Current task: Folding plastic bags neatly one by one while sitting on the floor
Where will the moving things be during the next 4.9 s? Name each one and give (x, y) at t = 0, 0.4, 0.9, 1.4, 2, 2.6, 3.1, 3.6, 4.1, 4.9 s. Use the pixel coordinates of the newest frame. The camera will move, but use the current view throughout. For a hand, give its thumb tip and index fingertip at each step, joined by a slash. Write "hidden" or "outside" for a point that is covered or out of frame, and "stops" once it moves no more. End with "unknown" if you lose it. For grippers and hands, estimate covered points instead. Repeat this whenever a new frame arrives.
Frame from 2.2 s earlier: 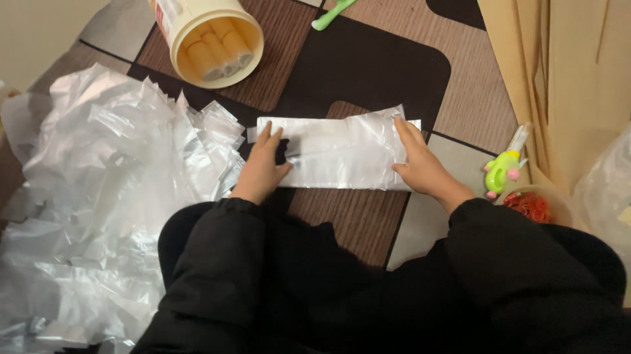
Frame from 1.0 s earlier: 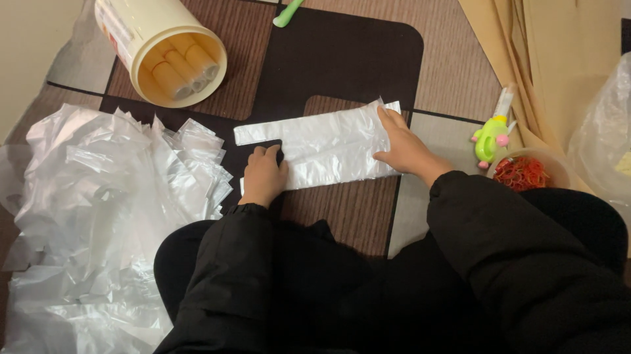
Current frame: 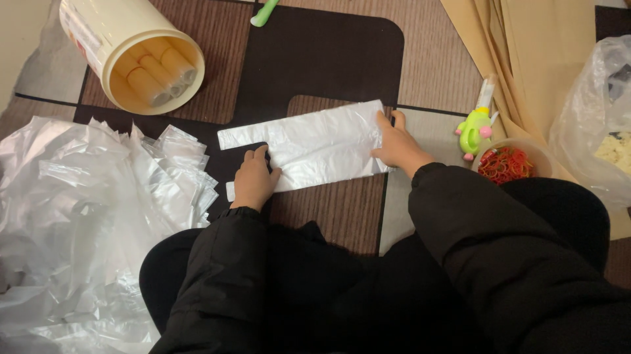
left hand: (276, 170)/(263, 148) (276, 170)/(263, 149) (276, 169)/(263, 149) (271, 164)/(258, 141) (377, 140)/(378, 116) (323, 149)/(317, 125) (259, 157)/(243, 140) (279, 168)/(268, 157) (276, 169)/(268, 156) (163, 211)/(144, 218)
right hand: (369, 159)/(380, 115) (369, 157)/(379, 115) (382, 146)/(387, 127) (391, 130)/(396, 112) (378, 124)/(384, 126) (375, 126)/(384, 128) (381, 119)/(389, 125) (384, 139)/(384, 131) (388, 139)/(386, 130) (456, 114)/(451, 106)

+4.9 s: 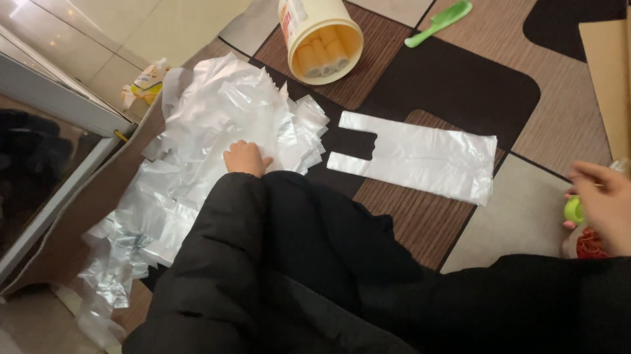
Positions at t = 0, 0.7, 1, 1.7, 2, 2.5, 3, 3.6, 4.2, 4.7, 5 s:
translucent white plastic bag: hidden (428, 113) (499, 156) (445, 154) (462, 148) (428, 113) (411, 120) (412, 122) (416, 143) stops
left hand: (269, 158)/(253, 156) (380, 146)/(372, 143) (412, 197)/(413, 190) (419, 185)/(429, 170) (410, 175)/(428, 165) (341, 128)/(351, 116) (365, 153)/(359, 141) (350, 147)/(359, 138) (351, 174)/(350, 175) (349, 172)/(350, 167) (355, 176)/(354, 166)
right hand: (575, 177)/(571, 168) (498, 191)/(498, 174) (472, 194)/(504, 145) (498, 178)/(499, 169) (534, 164)/(550, 153) (521, 151)/(534, 152) (474, 170)/(475, 144) (475, 158)/(478, 137) (480, 176)/(476, 154) (486, 177)/(484, 156) (485, 177)/(483, 157)

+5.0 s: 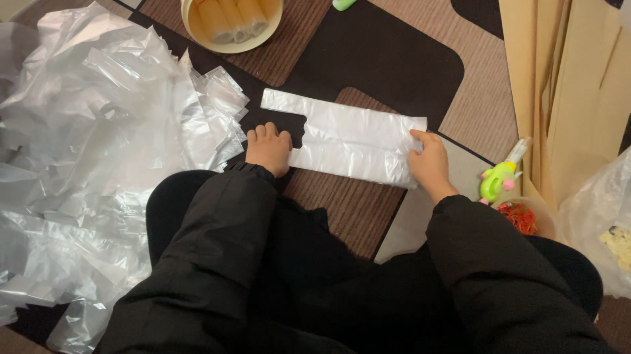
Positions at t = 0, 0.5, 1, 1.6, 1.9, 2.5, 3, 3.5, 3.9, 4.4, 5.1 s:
translucent white plastic bag: (349, 141) (359, 139) (371, 135) (381, 145) stops
translucent white plastic bag: hidden hidden hidden hidden hidden hidden (222, 147) (336, 167) (370, 143) (380, 137) (420, 179)
left hand: (285, 159)/(284, 149) (295, 158)/(294, 135) (308, 159)/(312, 137) (309, 157)/(310, 135) (249, 121)/(249, 108) (216, 146)/(195, 136) (206, 115)/(201, 130) (288, 151)/(310, 152) (295, 123)/(316, 136) (306, 132)/(303, 136) (359, 181)/(353, 172)
right hand: (414, 154)/(412, 133) (425, 151)/(432, 136) (415, 157)/(415, 138) (421, 155)/(422, 137) (472, 141)/(479, 123) (476, 167)/(471, 149) (437, 163)/(430, 148) (408, 164)/(412, 138) (453, 140)/(452, 136) (451, 141)/(458, 137) (482, 156)/(492, 155)

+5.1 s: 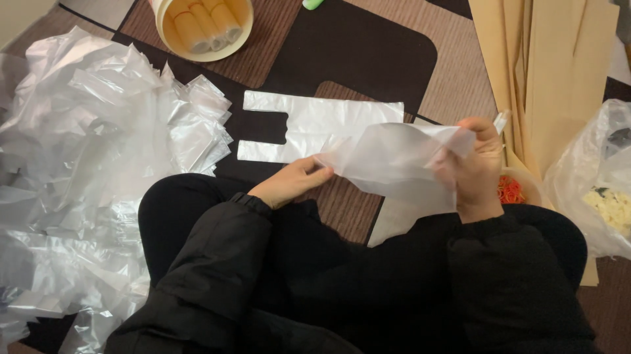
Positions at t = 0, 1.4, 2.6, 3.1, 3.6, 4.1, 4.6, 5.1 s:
translucent white plastic bag: (394, 162) (309, 123) (322, 132) (326, 136) stops
left hand: (336, 170)/(333, 164) (251, 83)/(254, 101) (276, 144)/(261, 104) (273, 136)/(282, 118) (270, 133)/(278, 108) (285, 146)/(280, 130) (286, 146)/(289, 129) (285, 147)/(288, 127)
right hand: (449, 133)/(459, 131) (389, 113)/(391, 114) (387, 131)/(380, 118) (397, 139)/(394, 120) (401, 142)/(404, 121) (386, 148)/(398, 124) (389, 153)/(401, 128) (389, 157)/(403, 133)

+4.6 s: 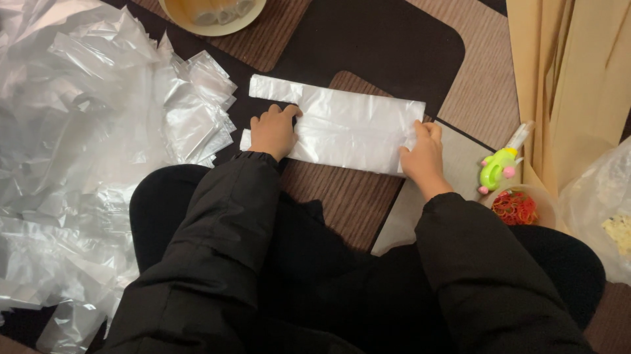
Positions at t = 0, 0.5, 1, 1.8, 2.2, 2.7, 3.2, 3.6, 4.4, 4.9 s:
translucent white plastic bag: (343, 129) (344, 129) (347, 127) (362, 139) stops
translucent white plastic bag: hidden hidden hidden hidden hidden hidden hidden (186, 102) (326, 191) (332, 151)
left hand: (292, 134)/(296, 116) (291, 135)/(296, 113) (336, 124)/(344, 119) (304, 134)/(292, 122) (296, 136)/(289, 118) (167, 116)/(142, 112) (154, 118)/(135, 130) (188, 89)/(193, 104) (307, 139)/(306, 145) (262, 85)/(278, 94)
right hand: (401, 150)/(416, 125) (399, 155)/(416, 130) (397, 154)/(414, 130) (394, 155)/(413, 130) (413, 145)/(423, 126) (486, 136)/(489, 120) (464, 160)/(464, 147) (434, 162)/(434, 145) (363, 182)/(356, 165) (382, 179)/(390, 163)

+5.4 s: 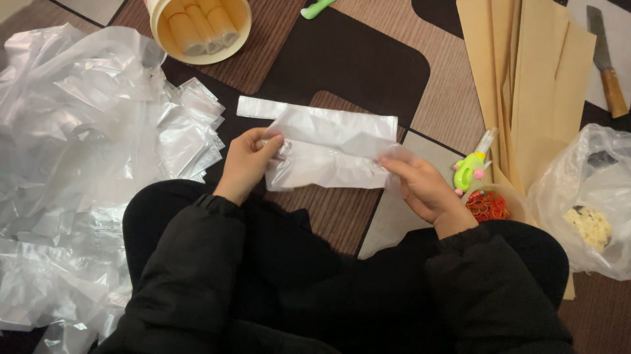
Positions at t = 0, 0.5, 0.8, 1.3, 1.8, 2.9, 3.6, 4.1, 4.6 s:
left hand: (282, 138)/(280, 132) (270, 134)/(260, 132) (271, 142)/(269, 111) (284, 163)/(274, 108) (283, 172)/(268, 112) (273, 167)/(248, 108) (278, 170)/(276, 141) (287, 159)/(295, 137) (300, 169)/(302, 142)
right hand: (373, 158)/(374, 158) (394, 151)/(402, 147) (381, 181)/(382, 147) (388, 174)/(383, 125) (390, 171)/(388, 126) (389, 173)/(397, 127) (385, 172)/(395, 128) (387, 171)/(393, 135) (390, 179)/(389, 143)

